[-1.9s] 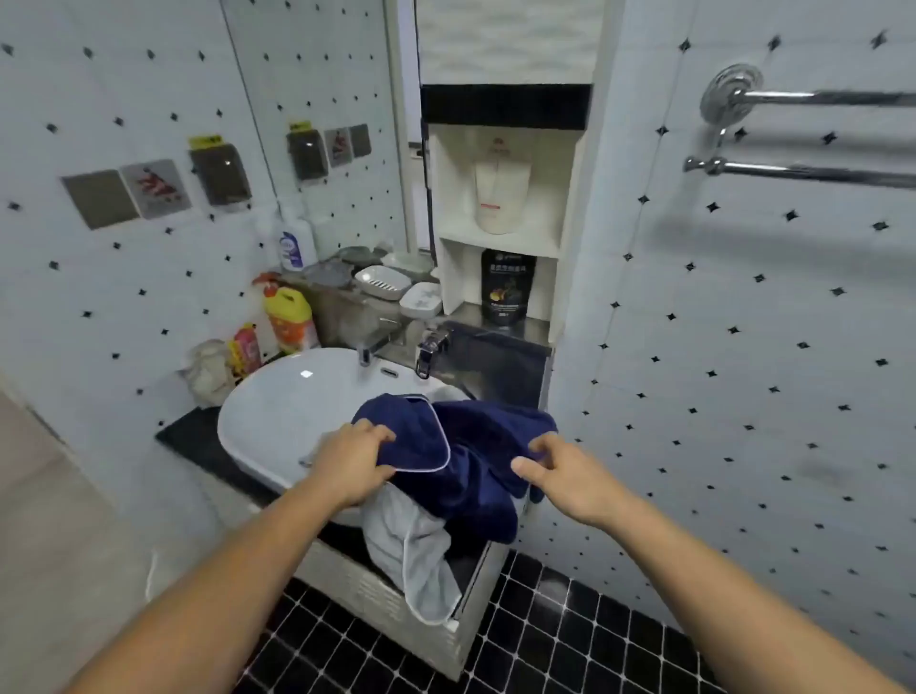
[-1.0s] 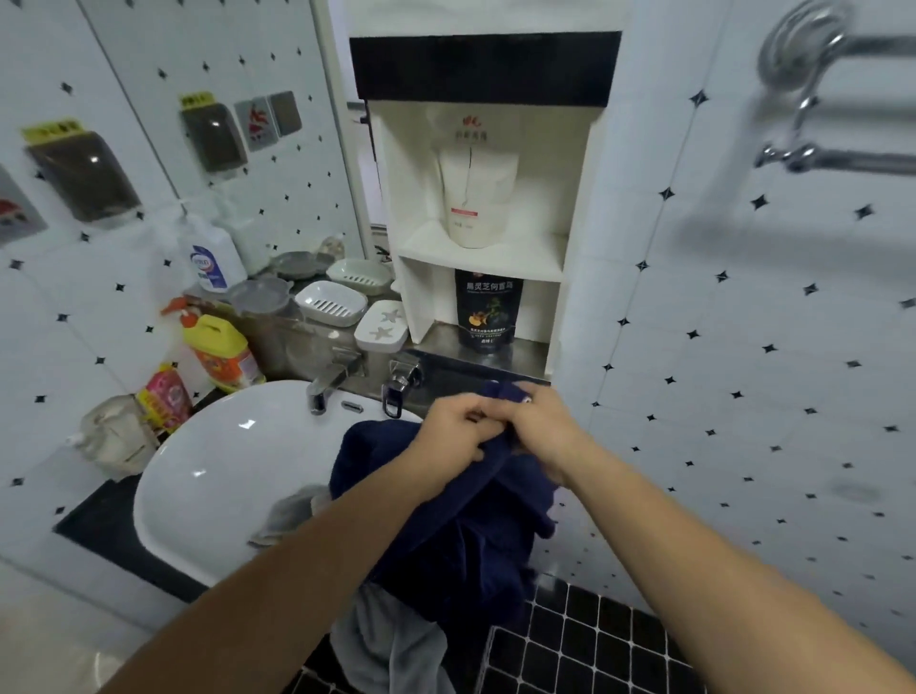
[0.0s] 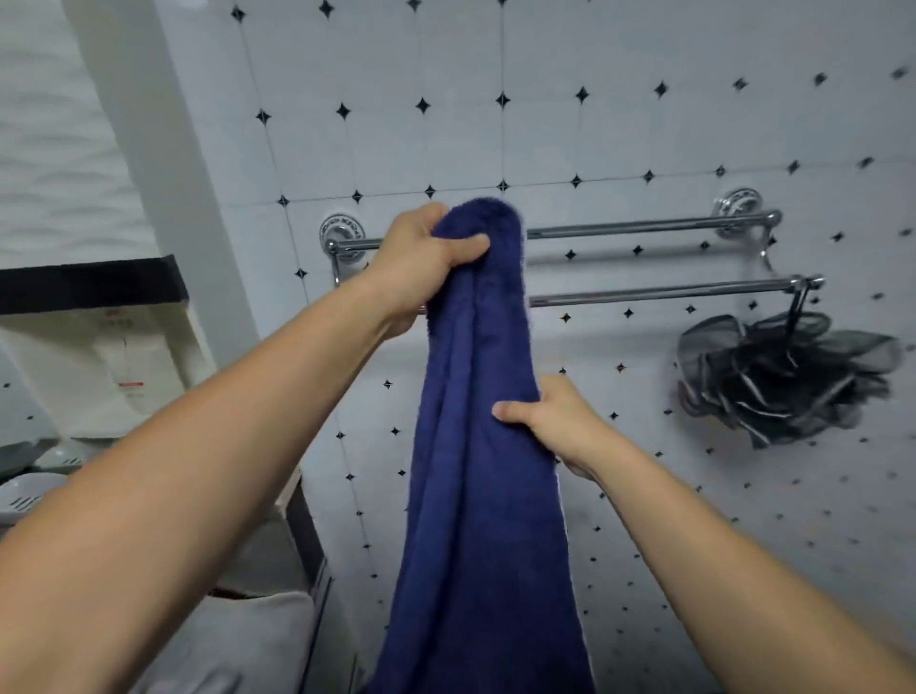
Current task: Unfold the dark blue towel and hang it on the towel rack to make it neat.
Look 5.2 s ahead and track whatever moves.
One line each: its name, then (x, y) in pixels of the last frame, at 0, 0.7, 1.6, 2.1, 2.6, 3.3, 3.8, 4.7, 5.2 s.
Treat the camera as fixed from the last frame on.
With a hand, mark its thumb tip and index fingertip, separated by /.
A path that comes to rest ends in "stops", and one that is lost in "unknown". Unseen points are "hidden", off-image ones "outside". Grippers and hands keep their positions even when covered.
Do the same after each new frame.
dark blue towel: (479, 486) (592, 520) (475, 518) (514, 552) (574, 546) (464, 515) (461, 517) (532, 544) (464, 565)
left hand: (484, 247)/(473, 241) (526, 368)/(532, 365) (426, 341)/(428, 334) (487, 420)/(485, 425) (514, 426)/(523, 419) (458, 372)/(459, 352) (411, 361)/(417, 350) (399, 391)/(411, 397) (361, 382)/(372, 396)
right hand: (495, 409)/(490, 403) (518, 331)/(529, 345) (584, 441)/(585, 423) (501, 405)/(508, 366) (537, 383)/(566, 347) (539, 477)/(567, 476) (596, 526)/(611, 517) (646, 428)/(674, 411) (568, 511)/(592, 498)

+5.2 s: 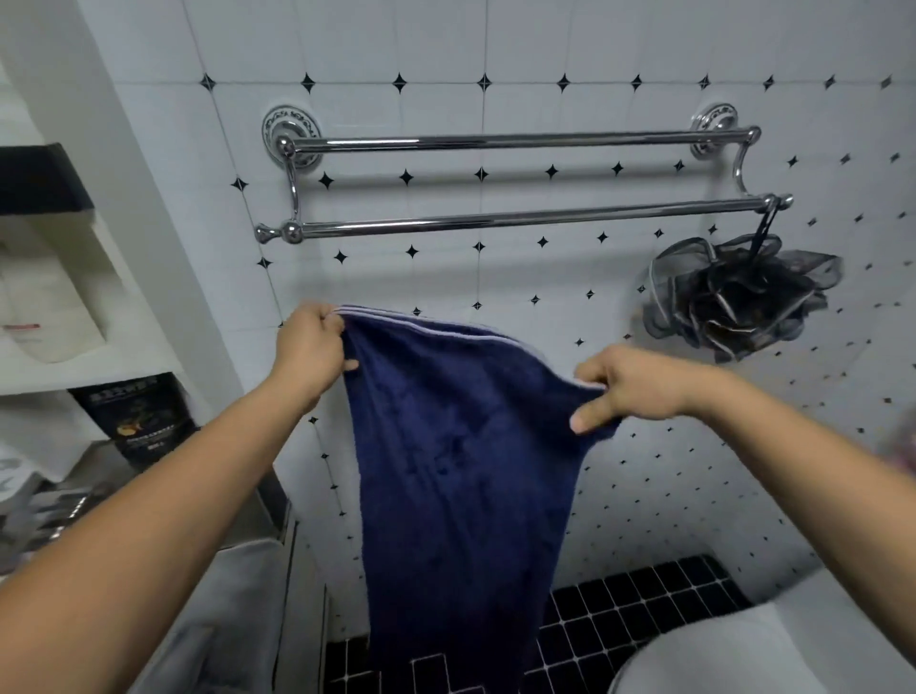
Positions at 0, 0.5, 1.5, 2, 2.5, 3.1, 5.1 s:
dark blue towel: (465, 494) (475, 493) (472, 516) (477, 496) (477, 510) (455, 526) (492, 222)
left hand: (330, 315)/(345, 329) (330, 339)/(337, 347) (346, 364)/(352, 368) (332, 375)/(340, 383) (345, 390)/(351, 400) (324, 406)/(324, 409) (361, 129)/(350, 148)
right hand: (568, 432)/(590, 417) (590, 370)/(609, 362) (620, 397)/(633, 392) (585, 398)/(593, 392) (612, 408)/(604, 394) (597, 406)/(590, 401) (648, 94)/(643, 126)

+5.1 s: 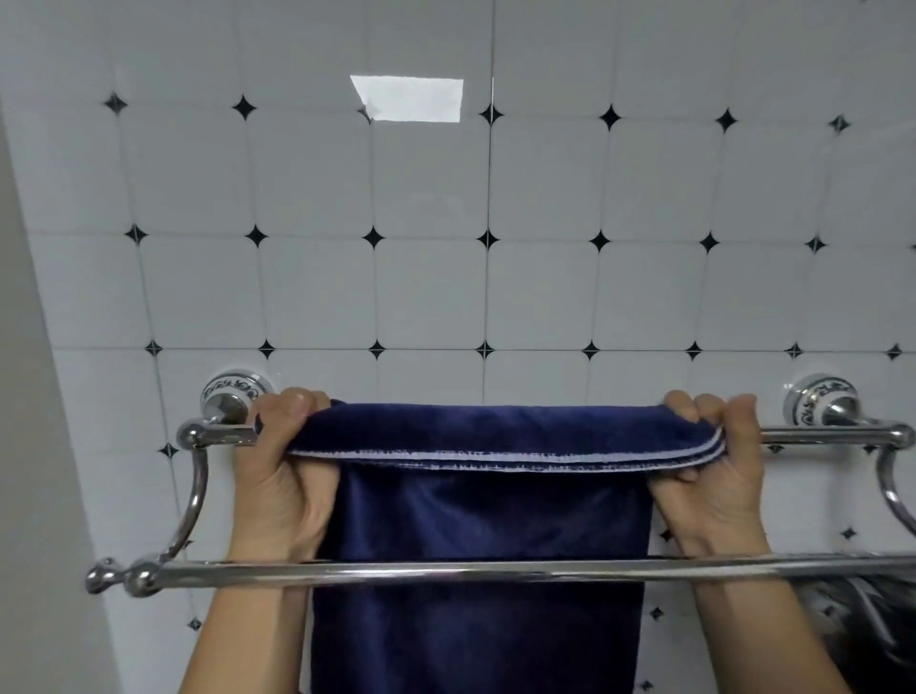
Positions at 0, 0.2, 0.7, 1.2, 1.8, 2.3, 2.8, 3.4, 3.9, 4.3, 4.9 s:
dark blue towel: (484, 537) (480, 536) (491, 595) (484, 628) (502, 609) (490, 600) (500, 676) (493, 673) outside (494, 667) (481, 647)
left hand: (311, 405)/(277, 440) (319, 417)/(286, 406) (302, 432)/(320, 474) (317, 565)/(305, 625) outside outside (184, 638)/(200, 640) (325, 446)/(303, 458) (245, 438)/(217, 471) (260, 442)/(242, 457) (258, 407)/(247, 415)
right hand: (716, 382)/(714, 424) (686, 412)/(709, 413) (703, 429)/(675, 471) (667, 580)/(673, 617) outside outside outside (680, 444)/(726, 479) (714, 422)/(700, 453) (743, 461)/(756, 452) (734, 396)/(741, 404)

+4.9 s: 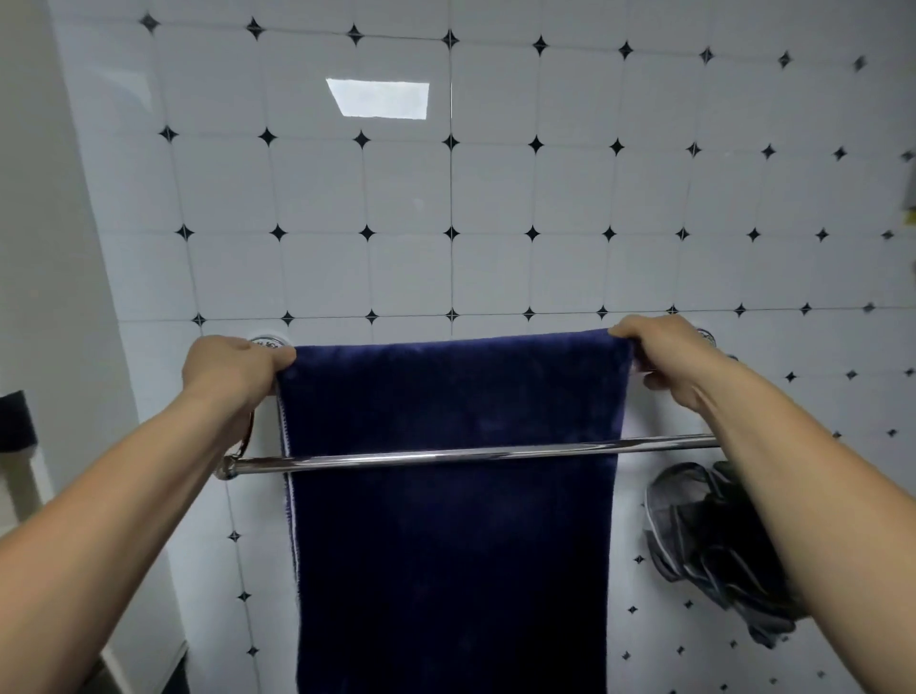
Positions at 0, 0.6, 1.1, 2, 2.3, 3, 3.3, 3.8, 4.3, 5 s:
dark blue towel: (455, 515) (438, 521) (473, 523) (474, 510) (474, 506) (469, 526) (468, 536) (462, 522) (464, 541) (464, 501)
left hand: (291, 357)/(282, 364) (299, 368)/(278, 376) (339, 367)/(322, 365) (326, 401)/(310, 389) (315, 382)/(301, 385) (304, 386)/(293, 392) (298, 367)/(283, 378) (312, 391)/(309, 371) (328, 398)/(323, 378) (330, 570)/(282, 531)
right hand: (617, 338)/(620, 342) (590, 359)/(581, 355) (622, 368)/(628, 361) (603, 383)/(618, 387) (608, 384)/(627, 390) (611, 381)/(619, 380) (608, 354)/(633, 359) (593, 357)/(590, 356) (588, 372)/(581, 351) (571, 563)/(584, 523)

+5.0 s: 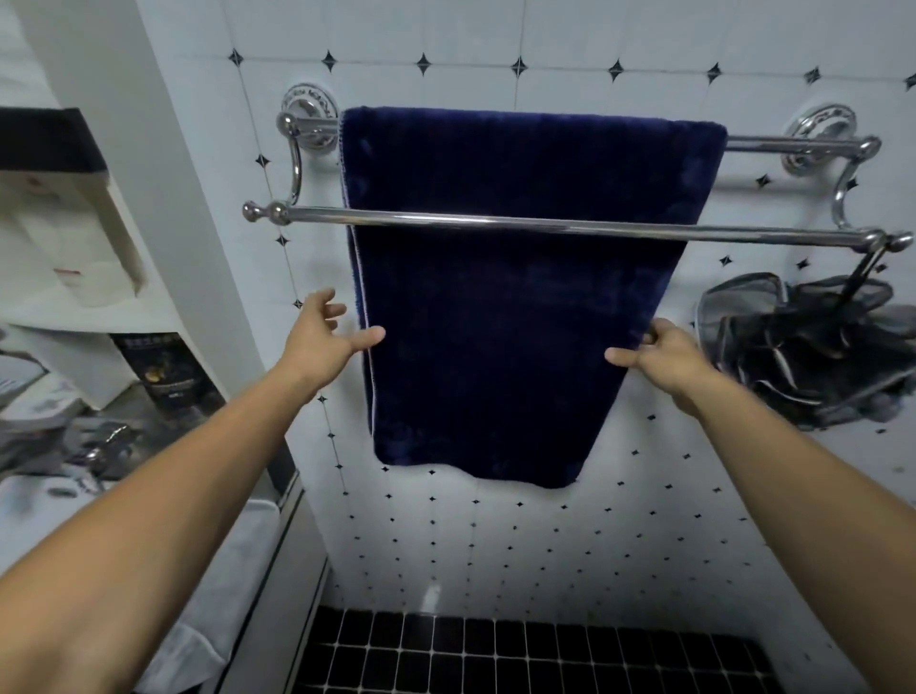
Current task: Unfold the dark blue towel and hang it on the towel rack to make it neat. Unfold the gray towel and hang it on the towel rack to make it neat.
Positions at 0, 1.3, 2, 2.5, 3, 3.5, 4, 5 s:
dark blue towel: (508, 293) (516, 283) (506, 300) (509, 299) (485, 283) stops
gray towel: (215, 601) (215, 601) (215, 601) (215, 601) (215, 601) (215, 601) outside outside
left hand: (380, 330)/(338, 297) (392, 285)/(362, 303) (378, 251)/(380, 278) (379, 255)/(381, 275) (277, 422)/(273, 416) outside outside (60, 516)/(78, 519)
right hand: (603, 357)/(625, 328) (645, 263)/(642, 256) (643, 285)/(637, 289) (640, 283)/(638, 283) (451, 430)/(467, 422) (155, 574)/(155, 567) (89, 613)/(108, 623) (48, 576)/(65, 497)

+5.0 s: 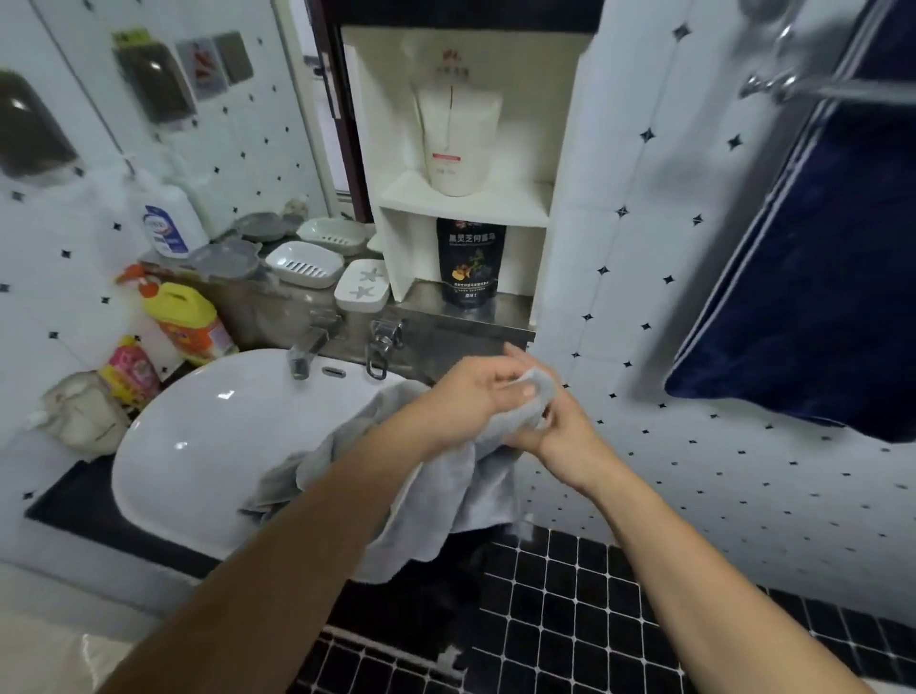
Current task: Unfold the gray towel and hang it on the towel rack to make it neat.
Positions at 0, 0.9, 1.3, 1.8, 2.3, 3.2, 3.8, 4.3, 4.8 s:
gray towel: (422, 486) (887, 499) outside outside (881, 492) outside outside (909, 487) outside
left hand: (529, 385)/(540, 390) (855, 225)/(859, 243) outside (858, 407)/(853, 417) outside outside (810, 176)/(844, 165) (796, 169)/(758, 199) outside
right hand: (496, 435)/(495, 370) outside outside outside outside outside outside outside outside

